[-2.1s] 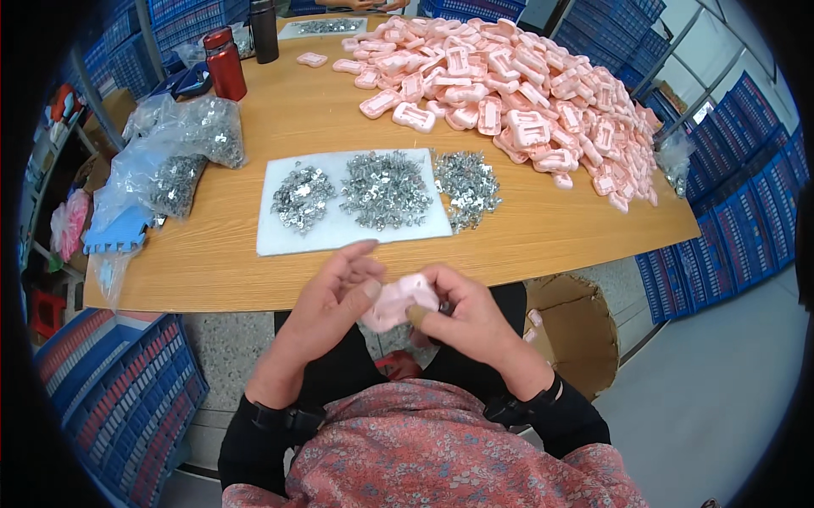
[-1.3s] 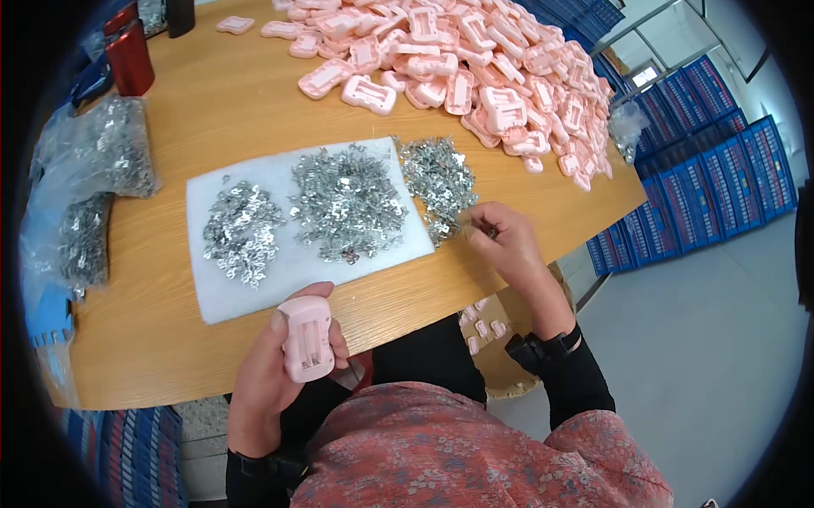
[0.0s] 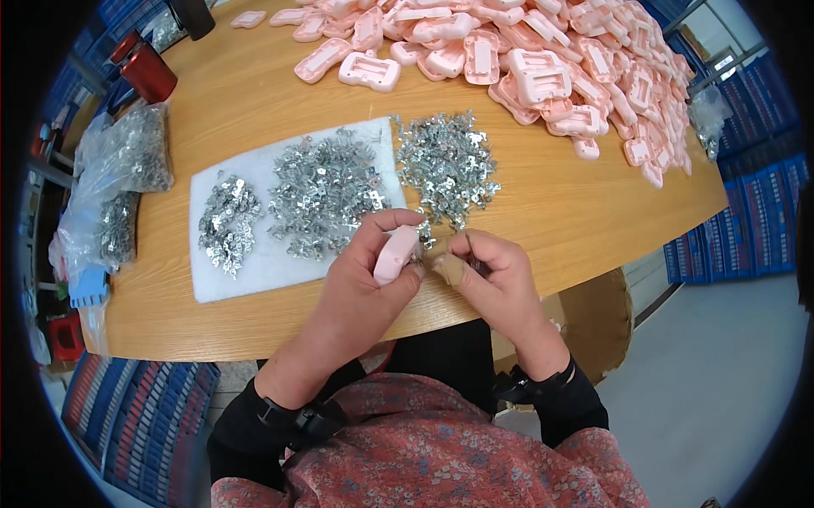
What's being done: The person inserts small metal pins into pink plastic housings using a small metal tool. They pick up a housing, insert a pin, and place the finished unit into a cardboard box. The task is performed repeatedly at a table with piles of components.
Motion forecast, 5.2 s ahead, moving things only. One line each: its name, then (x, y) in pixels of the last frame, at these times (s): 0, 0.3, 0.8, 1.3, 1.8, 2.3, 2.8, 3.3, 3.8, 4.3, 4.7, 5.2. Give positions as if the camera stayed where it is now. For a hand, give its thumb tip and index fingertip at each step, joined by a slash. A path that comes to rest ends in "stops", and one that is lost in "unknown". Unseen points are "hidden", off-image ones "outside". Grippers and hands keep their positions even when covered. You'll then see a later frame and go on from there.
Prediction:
pink plastic housing: (396, 254) (402, 261) (376, 267) (366, 307) (367, 305) (367, 320) (376, 322) (317, 304) (315, 319) (325, 316) (343, 353) (346, 330)
small thin metal tool: (473, 257) (470, 260) (451, 263) (410, 285) (433, 285) (416, 273) (433, 264) (401, 278) (424, 254) (423, 317) (417, 357) hidden
small metal pin: (424, 258) (430, 242) (412, 277) (372, 283) (370, 278) (372, 291) hidden hidden hidden hidden hidden hidden
left hand: (419, 271)/(418, 220) (420, 280)/(424, 229) (404, 280)/(403, 235) (334, 244)/(399, 257) (334, 247)/(393, 257) (338, 255)/(397, 261) (361, 296)/(373, 262) (316, 280)/(358, 264) (317, 297)/(367, 276) (316, 286)/(374, 271) (356, 346)/(388, 292) (350, 313)/(381, 274)
right hand: (435, 275)/(440, 259) (433, 266)/(438, 253) (425, 283)/(426, 280) (402, 299)/(397, 279) (407, 286)/(398, 256) (378, 292)/(369, 273) (394, 281)/(385, 270) (366, 292)/(369, 265) (381, 281)/(377, 261) (385, 329)/(384, 314) (383, 358)/(374, 330) (391, 354)/(371, 344)

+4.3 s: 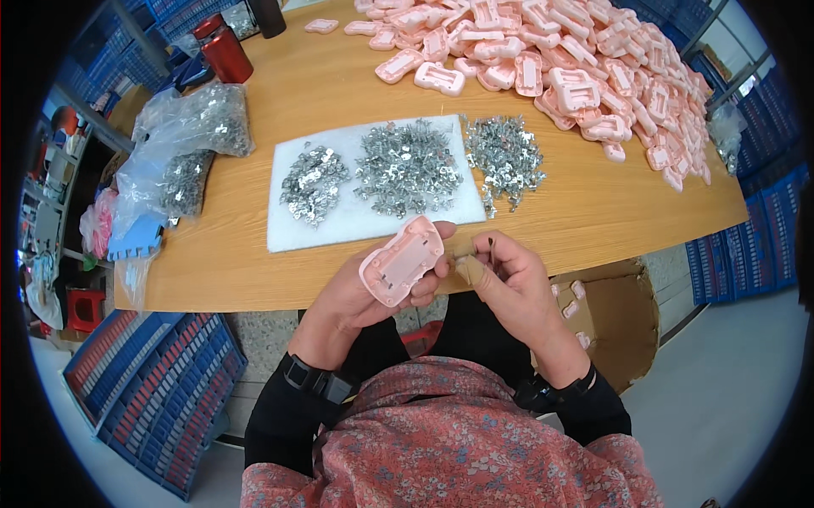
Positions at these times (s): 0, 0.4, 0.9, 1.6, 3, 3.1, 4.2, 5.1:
pink plastic housing: (402, 260) (417, 291) (418, 277) (434, 293) hidden hidden hidden hidden
pink plastic housing: (439, 79) (439, 79) (439, 79) (439, 79) (446, 82) (446, 83) (432, 288) (418, 248)
small thin metal tool: (492, 255) (484, 294) hidden hidden hidden hidden (487, 249) (532, 226)
left hand: (402, 227)/(446, 227) (437, 274)/(459, 244) (429, 253)/(450, 234) (448, 285)/(465, 228) (432, 83)/(456, 61) (434, 85)/(459, 63) (445, 282)/(448, 260) (450, 249)/(450, 229)
right hand: (460, 264)/(458, 256) (455, 292)/(449, 269) (458, 297)/(445, 280) (447, 289)/(451, 270) (612, 276)/(612, 276) (613, 276)/(613, 280) (466, 262)/(464, 246) (518, 230)/(518, 212)

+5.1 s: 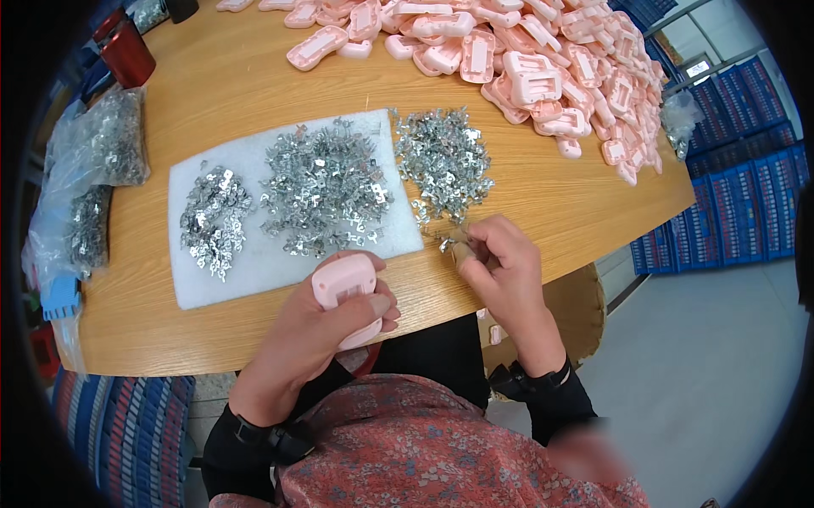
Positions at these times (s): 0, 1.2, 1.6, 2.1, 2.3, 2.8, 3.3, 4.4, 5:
pink plastic housing: (347, 298) (363, 297) (366, 313) (366, 313) (365, 319) (376, 327) (329, 311) (247, 363) (187, 351)
small thin metal tool: (481, 253) (447, 247) (409, 273) (440, 276) (438, 275) (438, 252) (375, 301) (354, 252) (267, 225)
small metal pin: (445, 243) (409, 269) (381, 275) (382, 274) (382, 279) hidden hidden hidden hidden
left hand: (387, 303)/(384, 270) (401, 278)/(401, 252) (333, 235)/(406, 257) (348, 238)/(409, 272) (350, 242)/(414, 270) (371, 290)/(386, 257) (327, 260)/(367, 247) (266, 323)/(327, 302) (199, 298)/(252, 274)
right hand: (464, 256)/(464, 236) (419, 277)/(413, 273) (405, 287)/(404, 268) (408, 279)/(409, 254) (397, 274)/(397, 259) (402, 278)/(396, 269) (379, 307)/(363, 279) (333, 263)/(324, 242) (249, 235)/(250, 226)

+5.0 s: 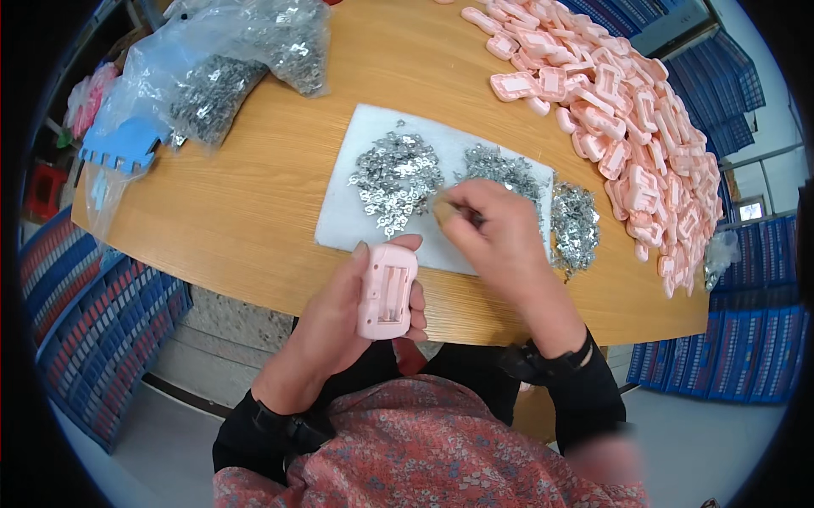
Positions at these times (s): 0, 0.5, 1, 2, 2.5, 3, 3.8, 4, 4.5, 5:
pink plastic housing: (387, 291) (422, 294) (426, 292) (444, 314) (410, 302) (412, 310) (347, 299) (340, 283) (357, 283) (364, 277)
small thin metal tool: (468, 213) (484, 268) (474, 278) (513, 265) (510, 278) (500, 274) (486, 223) (473, 214) (469, 209) (491, 224)
small metal pin: (432, 203) (436, 264) (437, 266) hidden hidden hidden hidden hidden hidden hidden
left hand: (361, 241)/(419, 245) (396, 242)/(452, 251) (404, 240)/(457, 249) (450, 300)/(452, 265) (423, 273)/(452, 269) (431, 284)/(461, 286) (331, 273)/(358, 243) (318, 241)/(347, 219) (354, 261)/(385, 223) (383, 258)/(398, 228)
right hand: (447, 213)/(447, 205) (456, 272)/(450, 255) (460, 281)/(462, 262) (471, 281)/(461, 273) (470, 287)/(469, 254) (464, 290)/(457, 270) (479, 230)/(474, 210) (476, 226)/(473, 208) (476, 221)/(473, 208) (466, 229)/(471, 219)

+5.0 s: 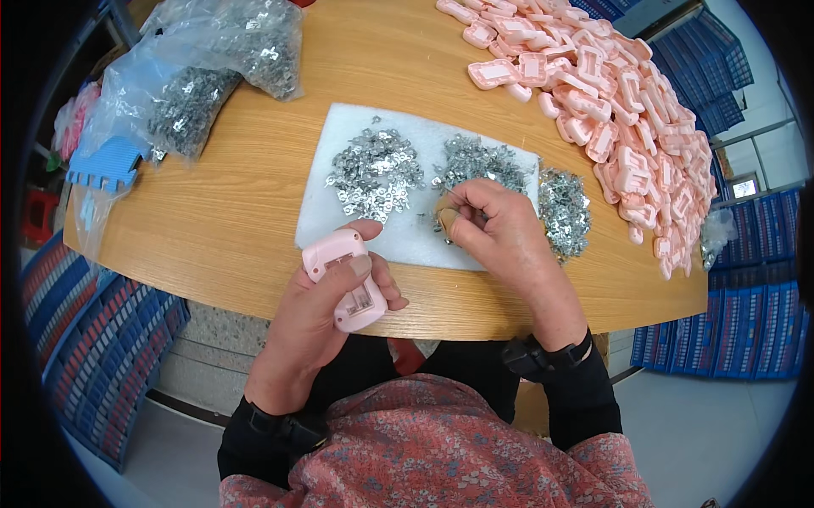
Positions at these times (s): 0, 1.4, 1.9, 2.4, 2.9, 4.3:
pink plastic housing: (345, 279) (394, 261) (398, 264) (409, 297) (418, 301) (441, 318)
small thin metal tool: (474, 216) (491, 231) (490, 231) (479, 266) (435, 270) hidden
small metal pin: (439, 222) (446, 218) (452, 248) (434, 273) hidden hidden
left hand: (362, 258)/(376, 227) (421, 237)/(414, 213) (434, 240)/(431, 219) (382, 232)/(446, 255) (402, 237)/(451, 279) (433, 299)/(450, 264)
right hand: (449, 223)/(453, 212) (452, 231)/(451, 218) (461, 257)/(459, 247) (452, 291)/(451, 261) (451, 287)/(447, 266) (446, 284)/(443, 278)

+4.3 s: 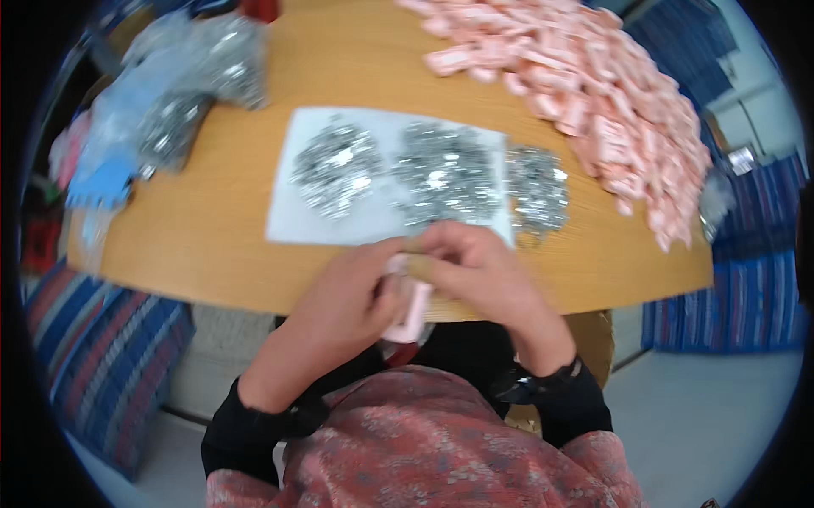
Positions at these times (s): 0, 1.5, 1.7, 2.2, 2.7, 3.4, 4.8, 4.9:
pink plastic housing: (407, 298) (362, 261) (352, 255) (366, 276) (410, 306) hidden hidden hidden
pink plastic housing: (452, 58) (452, 58) (452, 58) (452, 58) (452, 58) (452, 58) (412, 306) (411, 304)
small thin metal tool: hidden (460, 240) (457, 251) (448, 227) (489, 269) (604, 342) hidden hidden
left hand: (397, 280)/(413, 244) (364, 221)/(407, 234) (351, 223)/(402, 229) (363, 241)/(406, 248) (425, 261)/(463, 282) (458, 90)/(447, 72) (412, 325)/(388, 243) (411, 323)/(389, 242)
right hand: (406, 263)/(405, 259) (418, 246)/(420, 216) (416, 251)/(417, 225) (408, 251)/(408, 244) (457, 293)/(444, 264) (594, 334)/(591, 333) (521, 325)/(528, 311) (522, 323)/(528, 309)

